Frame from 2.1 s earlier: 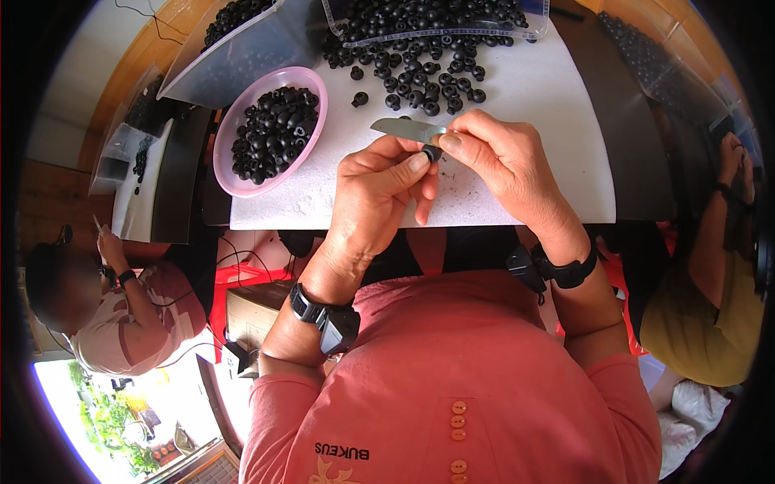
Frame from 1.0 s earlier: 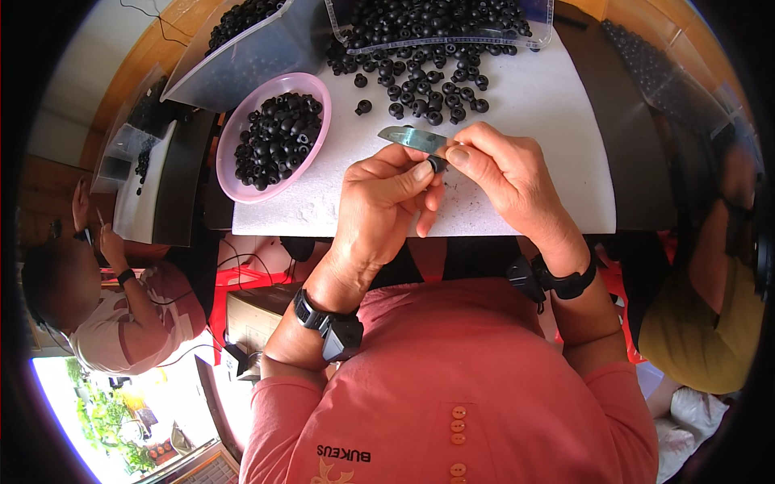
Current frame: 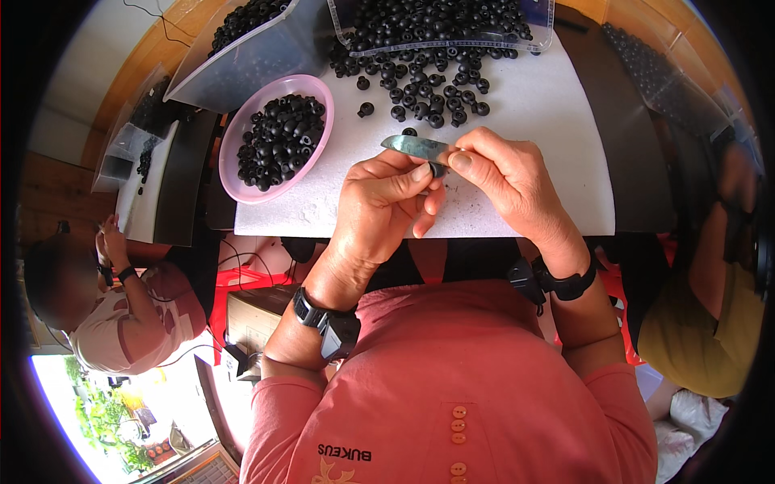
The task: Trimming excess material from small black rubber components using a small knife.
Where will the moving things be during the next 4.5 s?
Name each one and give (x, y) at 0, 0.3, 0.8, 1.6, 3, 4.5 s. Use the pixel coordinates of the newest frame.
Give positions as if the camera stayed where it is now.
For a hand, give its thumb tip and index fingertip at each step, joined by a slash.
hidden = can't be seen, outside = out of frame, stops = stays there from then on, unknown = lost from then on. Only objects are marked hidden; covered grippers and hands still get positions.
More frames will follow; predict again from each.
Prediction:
small knife: (431, 150) (431, 151) (466, 114) (466, 118) (450, 124) (445, 134)
small black rubber component: (436, 169) (436, 169) (433, 146) (406, 143) hidden hidden
small black rubber component: (409, 132) (409, 132) hidden hidden (441, 148) (450, 154)
left hand: (422, 165)/(435, 161) (422, 166)/(436, 163) (420, 144)/(439, 139) (389, 149)/(397, 135) (431, 149)/(446, 146) (440, 152)/(448, 147)
right hand: (454, 156)/(461, 159) (452, 158)/(460, 159) (484, 131)/(482, 145) (474, 144)/(488, 156) (472, 133)/(475, 147) (468, 139)/(473, 155)

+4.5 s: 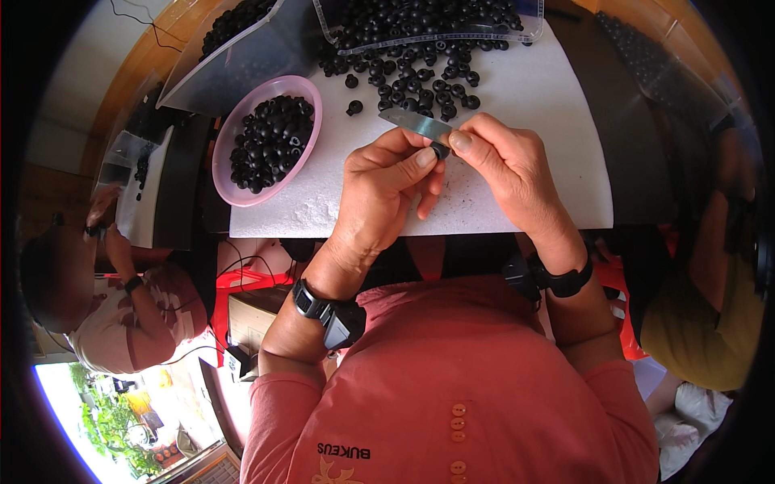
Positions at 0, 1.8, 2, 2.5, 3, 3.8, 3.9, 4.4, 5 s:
small knife: (434, 129) (430, 133) (429, 133) (452, 105) (439, 124) (447, 118) (444, 115) (451, 120) (473, 97)
small black rubber component: (440, 150) (439, 155) (442, 154) (438, 140) (443, 146) (445, 146) (449, 152) (454, 169) hidden
left hand: (430, 148)/(437, 143) (430, 151)/(438, 147) (431, 151)/(440, 147) (428, 138)/(445, 130) (431, 144)/(441, 136) (436, 149)/(446, 136) (443, 157)/(451, 141) (437, 164)/(447, 152) (323, 122)/(317, 104)
right hand: (457, 134)/(464, 150) (454, 138)/(464, 153) (454, 139)/(464, 154) (480, 118)/(475, 136) (461, 130)/(464, 145) (451, 143)/(471, 153) (453, 139)/(474, 153) (456, 151)/(473, 157) (472, 139)/(485, 143)

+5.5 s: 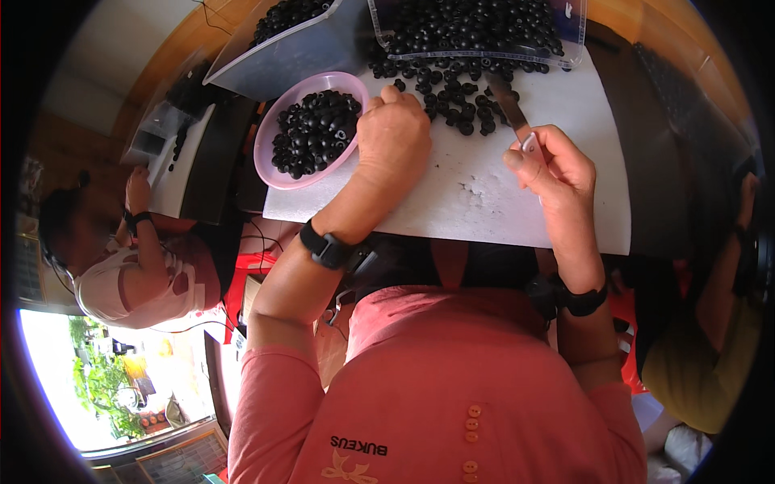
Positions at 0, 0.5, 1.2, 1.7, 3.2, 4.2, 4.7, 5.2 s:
small knife: (516, 117) (506, 122) (473, 141) (471, 147) (487, 133) (473, 145) (474, 146) (460, 168)
small black rubber component: (417, 129) (434, 146) (474, 163) stops
left hand: (409, 127)/(404, 116) (430, 157)/(429, 139) (466, 165)/(471, 161) (462, 162)/(472, 161) (467, 159)/(481, 151) (464, 158)/(474, 157) stops
right hand: (507, 153)/(520, 158) (501, 157)/(518, 161) (496, 148)/(500, 163) (492, 151)/(499, 167) (494, 155)/(505, 165) (495, 149)/(505, 172) (494, 151)/(509, 175) (479, 171)/(498, 186)

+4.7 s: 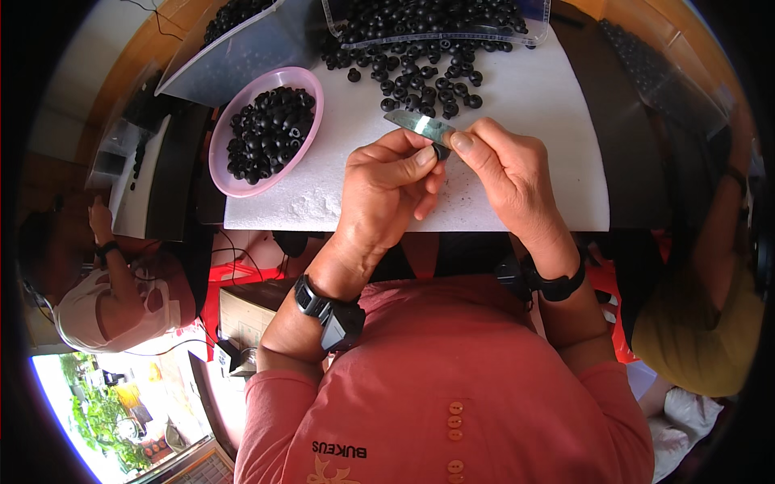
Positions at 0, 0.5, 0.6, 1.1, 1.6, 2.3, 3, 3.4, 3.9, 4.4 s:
small knife: (436, 131) (422, 155) (416, 173) (436, 127) (432, 134) (428, 149) (420, 143) (424, 155) (427, 150) (421, 161)
small black rubber component: (441, 151) (439, 146) (438, 142) (435, 147) (438, 155) (435, 148) (431, 141) (425, 141) (431, 162) (427, 144)
left hand: (429, 146)/(440, 145) (428, 145)/(440, 142) (427, 141)/(442, 139) (422, 143)/(435, 140) (423, 147)/(439, 145) (414, 142)/(432, 143) (416, 145)/(433, 136) stops
right hand: (457, 134)/(475, 159) (442, 157)/(464, 171) (453, 157)/(468, 170) (458, 133)/(467, 150) (457, 137)/(464, 156) (453, 155)/(461, 158) (453, 155)/(455, 131) (444, 165)/(461, 148) (446, 165)/(464, 149) (445, 170)/(460, 157)

